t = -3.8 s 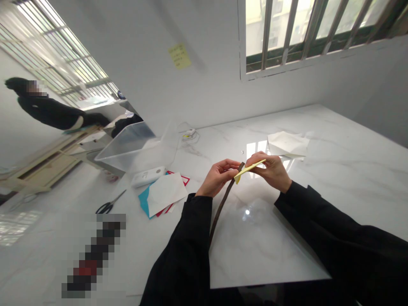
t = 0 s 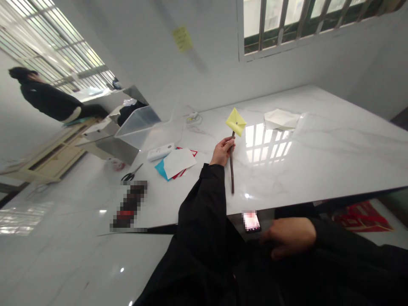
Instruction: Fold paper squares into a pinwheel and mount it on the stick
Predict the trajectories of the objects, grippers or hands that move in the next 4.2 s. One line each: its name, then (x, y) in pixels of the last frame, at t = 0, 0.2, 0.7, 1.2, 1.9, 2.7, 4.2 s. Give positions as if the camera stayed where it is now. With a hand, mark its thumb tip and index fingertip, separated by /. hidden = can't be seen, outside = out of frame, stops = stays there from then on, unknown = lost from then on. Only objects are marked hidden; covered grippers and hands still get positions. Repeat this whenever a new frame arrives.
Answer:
yellow paper square: (236, 122) (238, 123) (245, 127) (246, 128) (242, 126) (242, 126) (246, 127)
small metal pin: (237, 122) (239, 124) (246, 128) (246, 128) (242, 126) (242, 126) (246, 128)

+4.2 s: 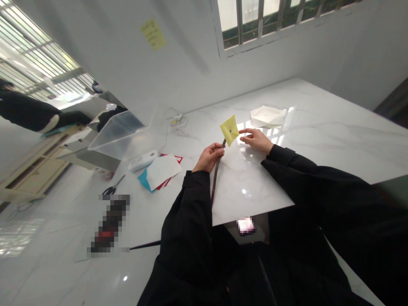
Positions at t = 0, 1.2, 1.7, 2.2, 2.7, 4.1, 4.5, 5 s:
right hand: (239, 140)/(238, 135) (239, 130)/(239, 138) (240, 130)/(240, 133) (249, 136)/(245, 122) (250, 135)/(244, 125) (249, 139)/(243, 136) (248, 141)/(245, 146) (244, 144)/(239, 144)

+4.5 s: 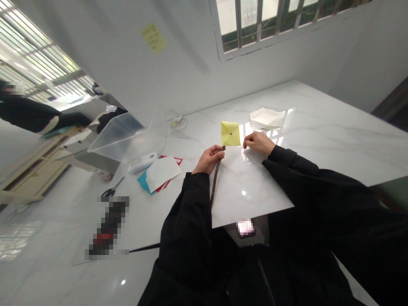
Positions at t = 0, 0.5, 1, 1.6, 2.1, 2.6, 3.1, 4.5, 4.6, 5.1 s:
yellow paper square: (230, 133) (230, 132) (229, 133) (230, 133) (232, 135) (204, 127) (210, 132) (219, 146) (221, 147) (222, 147)
brown wooden stick: (215, 178) (215, 178) (215, 177) (215, 178) (216, 177) (228, 168) (236, 170) (229, 187) (230, 188) (234, 188)
small metal pin: (231, 134) (231, 133) (231, 134) (231, 134) (232, 135) (204, 127) (210, 132) hidden hidden hidden
left hand: (226, 153)/(223, 151) (225, 153)/(223, 151) (225, 152)/(223, 151) (225, 152)/(223, 150) (226, 154)/(224, 152) (216, 144)/(213, 144) (216, 142)/(214, 144) (218, 144)/(219, 144) stops
right hand: (248, 143)/(245, 148) (244, 146)/(239, 146) (248, 140)/(242, 134) (249, 141)/(241, 132) (254, 136)/(252, 141) (230, 151)/(230, 156) (224, 164)/(229, 169) (223, 145)/(223, 145) stops

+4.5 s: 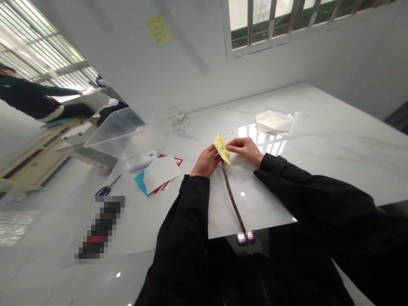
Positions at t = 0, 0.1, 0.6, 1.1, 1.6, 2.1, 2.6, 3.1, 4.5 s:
yellow paper square: (222, 149) (224, 150) (225, 150) (227, 151) (228, 151) (227, 149) (228, 150) (226, 149) (235, 148)
right hand: (226, 148)/(226, 148) (225, 150)/(225, 149) (226, 150)/(225, 149) (227, 151)/(227, 150) (228, 151)/(227, 150) (228, 152)/(229, 150) (228, 152)/(229, 151) (228, 152)/(229, 149) (242, 138)/(241, 137)

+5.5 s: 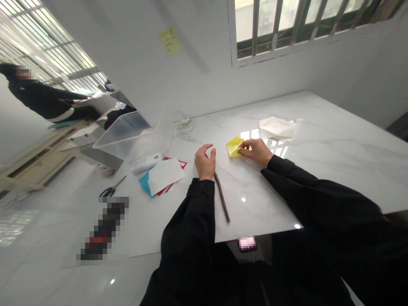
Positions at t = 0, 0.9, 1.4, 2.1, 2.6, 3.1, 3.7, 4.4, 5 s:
yellow paper square: (235, 147) (229, 141) (228, 149) (227, 149) (226, 149) (225, 148) (252, 123) (273, 126) (279, 126)
left hand: (214, 149)/(213, 145) (223, 150)/(213, 140) (222, 145)/(222, 144) (215, 142)/(216, 145) (210, 142)/(215, 152) (202, 141)/(213, 143) (201, 143)/(211, 151) unknown
right hand: (239, 151)/(240, 152) (228, 156)/(226, 160) (229, 154)/(226, 154) (238, 149)/(233, 137) (238, 144)/(236, 138) (236, 141)/(235, 136) (265, 123)/(260, 121) (264, 135)/(267, 128) (232, 158)/(229, 158)

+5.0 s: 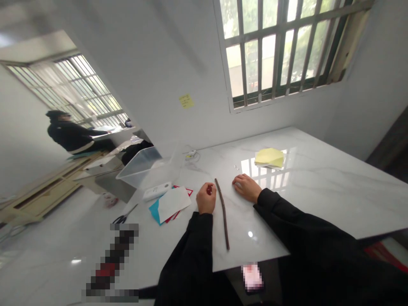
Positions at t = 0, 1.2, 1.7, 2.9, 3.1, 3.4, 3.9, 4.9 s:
white paper square: (173, 202) (224, 166) (224, 178) (230, 180) (231, 180) stops
left hand: (213, 186)/(214, 186) (216, 171)/(214, 168) (216, 176)/(213, 177) (226, 179)/(219, 171) (229, 180)/(224, 174) (231, 182)/(227, 175) stops

